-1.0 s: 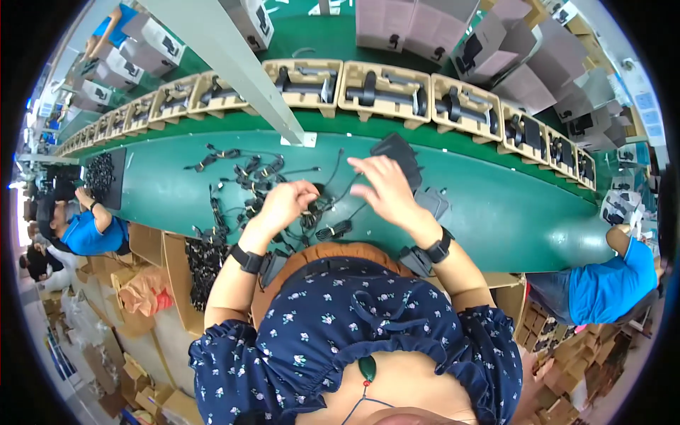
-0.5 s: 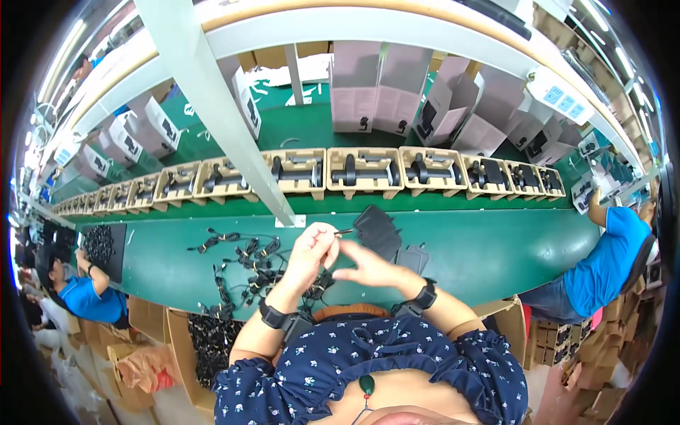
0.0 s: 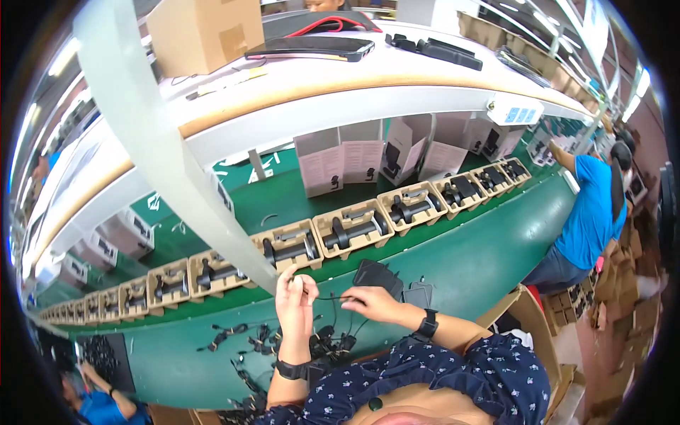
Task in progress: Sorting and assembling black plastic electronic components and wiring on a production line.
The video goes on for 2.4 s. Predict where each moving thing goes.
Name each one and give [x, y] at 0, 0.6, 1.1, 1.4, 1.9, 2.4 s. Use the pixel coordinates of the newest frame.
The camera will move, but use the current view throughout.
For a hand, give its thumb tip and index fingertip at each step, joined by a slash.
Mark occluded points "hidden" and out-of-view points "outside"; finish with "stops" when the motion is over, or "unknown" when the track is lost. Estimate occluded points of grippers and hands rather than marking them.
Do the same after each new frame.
black coiled cable: [328, 300] [389, 283] [392, 292] [460, 194] [444, 185] [437, 187]
left hand: [301, 280]/[299, 265] [376, 305]/[379, 310] [394, 288]/[393, 293] [376, 297]/[372, 286] [339, 338]/[335, 330] [340, 340]/[337, 334]
right hand: [349, 303]/[347, 296] [412, 231]/[405, 232] [400, 293]/[395, 276] [460, 200]/[461, 197] [442, 190]/[442, 188] [434, 189]/[440, 177]

